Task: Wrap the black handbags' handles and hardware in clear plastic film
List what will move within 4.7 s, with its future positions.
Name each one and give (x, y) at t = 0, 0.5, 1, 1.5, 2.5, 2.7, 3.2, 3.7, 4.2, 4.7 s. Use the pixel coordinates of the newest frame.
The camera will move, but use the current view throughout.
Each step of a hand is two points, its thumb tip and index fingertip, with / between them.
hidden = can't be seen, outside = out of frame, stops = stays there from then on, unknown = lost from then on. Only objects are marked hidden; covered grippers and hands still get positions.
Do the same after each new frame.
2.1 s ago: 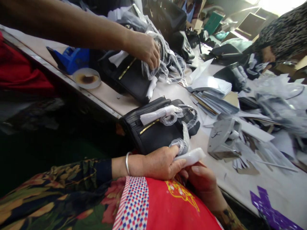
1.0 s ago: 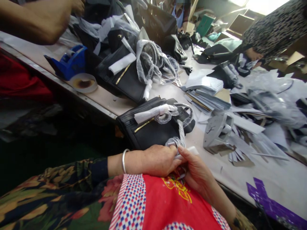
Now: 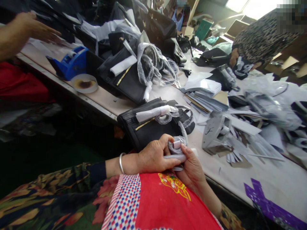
white protective paper wrap: (181, 156) (181, 153) (181, 147) (179, 145) (170, 150) (179, 151) (174, 150) (170, 150) stops
left hand: (179, 163)/(175, 144) (184, 163)/(179, 153) (180, 150)/(176, 152) (177, 147)/(175, 148) (180, 159)/(176, 158) (178, 155)/(175, 158) (177, 155)/(175, 157) (178, 157)/(177, 157) (179, 158)/(175, 158) (178, 156)/(173, 159)
right hand: (180, 145)/(177, 145) (177, 143)/(175, 143) (187, 148)/(177, 152) (181, 169)/(178, 162) (173, 146)/(171, 150) (174, 162)/(171, 136) (176, 151)/(173, 148) (171, 150)/(172, 149) (171, 147)/(176, 154) (172, 150)/(178, 156)

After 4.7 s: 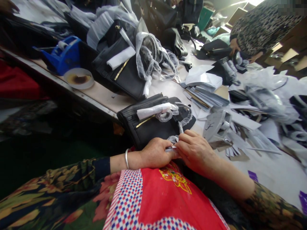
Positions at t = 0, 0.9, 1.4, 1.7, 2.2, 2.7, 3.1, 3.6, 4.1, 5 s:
white protective paper wrap: (172, 148) (181, 144) (181, 140) (183, 140) (183, 141) (186, 142) (182, 142) (182, 144) (182, 144) (178, 142)
left hand: (180, 153)/(175, 156) (183, 149)/(177, 153) (183, 143)/(178, 143) (188, 145)/(178, 144) (184, 145)/(178, 142) (180, 146)/(180, 144) (178, 146)/(176, 145) (176, 149)/(174, 148) (177, 147)/(178, 143) (182, 142)/(179, 145)
right hand: (174, 147)/(180, 153) (181, 154)/(175, 147) (254, 139)/(247, 140) (227, 136)/(227, 137) (224, 144)/(223, 149) (185, 150)/(183, 158) (180, 144)/(180, 154) (179, 143)/(180, 155) (179, 147)/(178, 152) (183, 143)/(176, 139)

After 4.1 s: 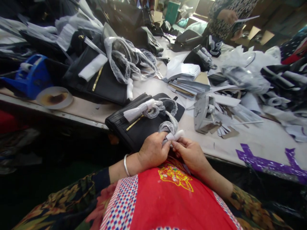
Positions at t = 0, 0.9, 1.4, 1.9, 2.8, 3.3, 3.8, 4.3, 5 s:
black leather handbag: (143, 119) (146, 120) (151, 127) (149, 124) (162, 94) (171, 119) (183, 111) (167, 115) (162, 118)
white protective paper wrap: (174, 137) (169, 137) (169, 141) (167, 137) hidden hidden hidden hidden hidden
left hand: (170, 142)/(170, 138) (172, 135)/(171, 139) (114, 113)/(105, 107) (124, 133)/(102, 117) (133, 89)/(127, 83) (160, 132)/(154, 136) (163, 91)/(154, 96) (147, 138)/(147, 130) (147, 83)/(146, 90)
right hand: (171, 141)/(172, 146) (173, 136)/(167, 135) (177, 138)/(168, 141) (160, 136)/(153, 138) (187, 114)/(184, 105) (197, 129)/(199, 119) (197, 128)/(210, 116) (184, 141)/(187, 130) (188, 141)/(189, 142)

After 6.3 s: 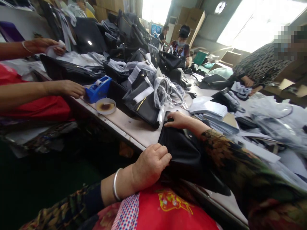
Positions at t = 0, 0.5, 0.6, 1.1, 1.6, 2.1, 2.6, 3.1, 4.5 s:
black leather handbag: (187, 152) (181, 143) (181, 143) (180, 144) (188, 146) (187, 144) (185, 146) (186, 147) (180, 146)
left hand: (169, 161)/(169, 162) (169, 151)/(159, 153) (171, 148)/(161, 148) (165, 154)/(161, 157) (162, 153)/(162, 156) (162, 154)/(162, 158) (161, 154)/(159, 158) (160, 154)/(157, 158) (179, 145)/(179, 140)
right hand: (165, 123)/(167, 118) (173, 105)/(175, 107) (173, 104)/(175, 105) (172, 101)/(174, 103) (181, 121)/(170, 112) (173, 117)/(169, 116) (172, 119)/(163, 115) (170, 120)/(171, 120) (166, 125)/(169, 125)

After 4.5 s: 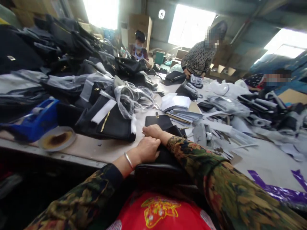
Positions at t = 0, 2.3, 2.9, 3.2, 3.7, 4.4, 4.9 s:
black leather handbag: (161, 150) (170, 129) (168, 128) (168, 128) (166, 128) (165, 127) (164, 130)
left hand: (159, 151)/(158, 146) (182, 115)/(179, 119) (178, 123)/(181, 118) (176, 123)/(178, 123) (174, 118)/(174, 119) (172, 119)/(175, 118) (171, 121)/(174, 121)
right hand: (142, 133)/(146, 132) (170, 149)/(171, 153) (186, 150)/(187, 148) (189, 152)/(186, 148) (180, 146)/(172, 129) (178, 140)/(167, 125) (175, 142)/(166, 127)

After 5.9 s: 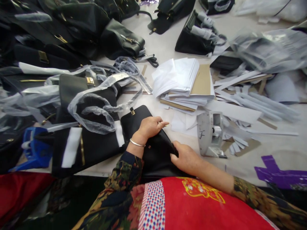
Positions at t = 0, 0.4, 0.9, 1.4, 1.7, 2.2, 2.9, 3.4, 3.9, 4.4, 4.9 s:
black leather handbag: (153, 146) (157, 147) (155, 148) (149, 152) (152, 150) (156, 148) (166, 146) (175, 137) (168, 131) (170, 144) (165, 138)
left hand: (168, 122)/(162, 125) (165, 120)/(158, 122) (161, 119)/(157, 119) (159, 170)/(156, 145) (152, 166)/(146, 145) (150, 161)/(134, 142) (165, 152)/(167, 132) (170, 148)/(170, 128) (169, 152)/(173, 128) (175, 163)/(176, 130) (175, 160)/(176, 131)
right hand: (173, 155)/(172, 152) (178, 159)/(179, 163) (172, 184)/(164, 170) (162, 184)/(157, 171) (157, 144)/(153, 132) (164, 141)/(168, 124) (167, 155)/(164, 137) (210, 169)/(206, 159) outside/(290, 162) (244, 129)/(234, 127) (188, 75)/(185, 76)

